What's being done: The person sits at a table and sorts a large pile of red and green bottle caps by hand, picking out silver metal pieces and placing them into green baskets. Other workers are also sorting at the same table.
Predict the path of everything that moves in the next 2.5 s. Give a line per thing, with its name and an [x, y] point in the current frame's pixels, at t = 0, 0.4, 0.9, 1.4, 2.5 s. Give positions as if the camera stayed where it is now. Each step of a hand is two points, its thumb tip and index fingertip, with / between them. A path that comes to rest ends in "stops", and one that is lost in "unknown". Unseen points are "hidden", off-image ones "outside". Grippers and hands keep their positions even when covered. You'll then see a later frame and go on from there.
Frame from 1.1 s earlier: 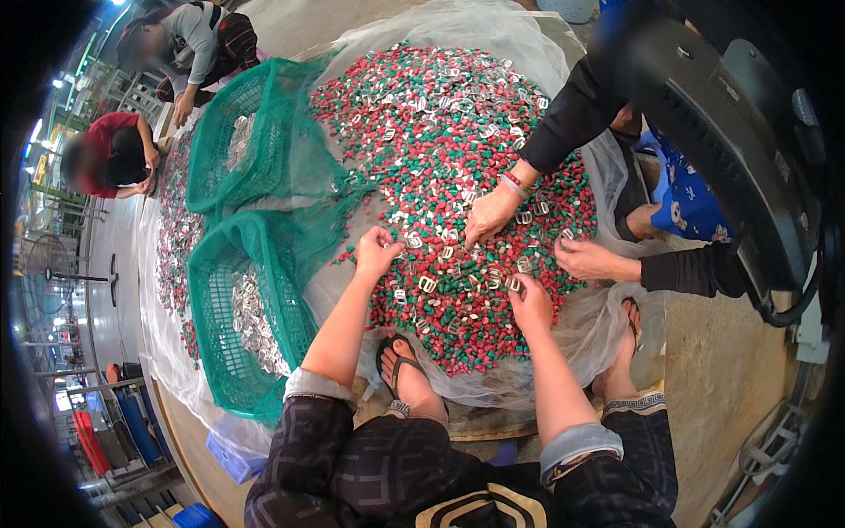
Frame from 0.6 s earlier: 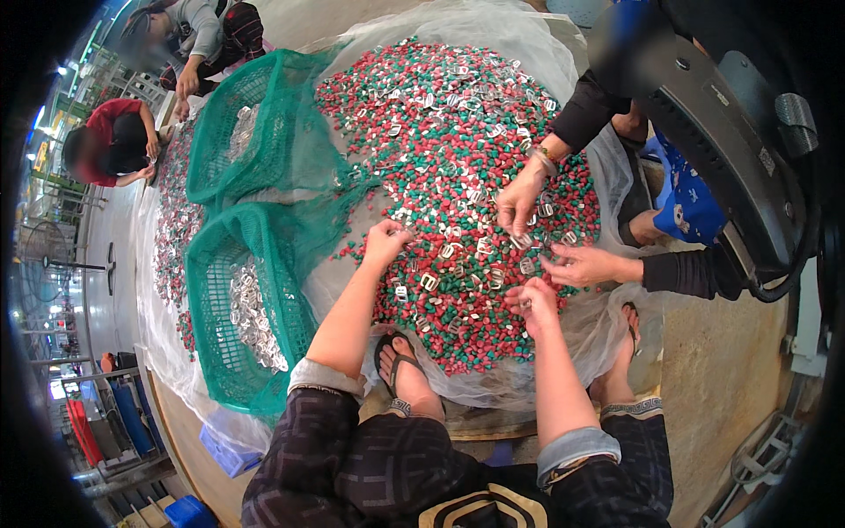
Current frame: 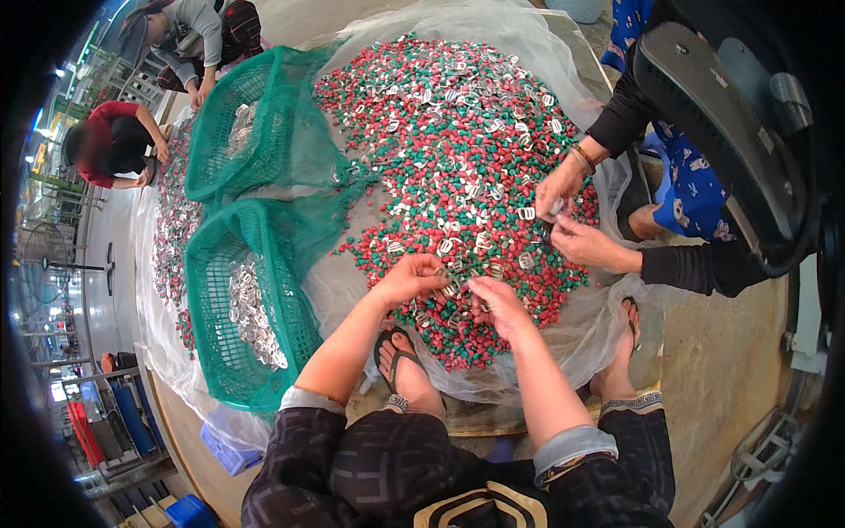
silver metal buckle: [450, 289] [476, 291] hidden hidden hidden
left hand: [445, 280]/[442, 275] [447, 278]/[441, 279] [423, 270]/[414, 265] [406, 256]/[400, 254] [422, 267]/[413, 263]
right hand: [473, 282]/[469, 289] [484, 283]/[480, 284] [486, 296]/[486, 291] [454, 325]/[458, 309] [479, 291]/[479, 295]

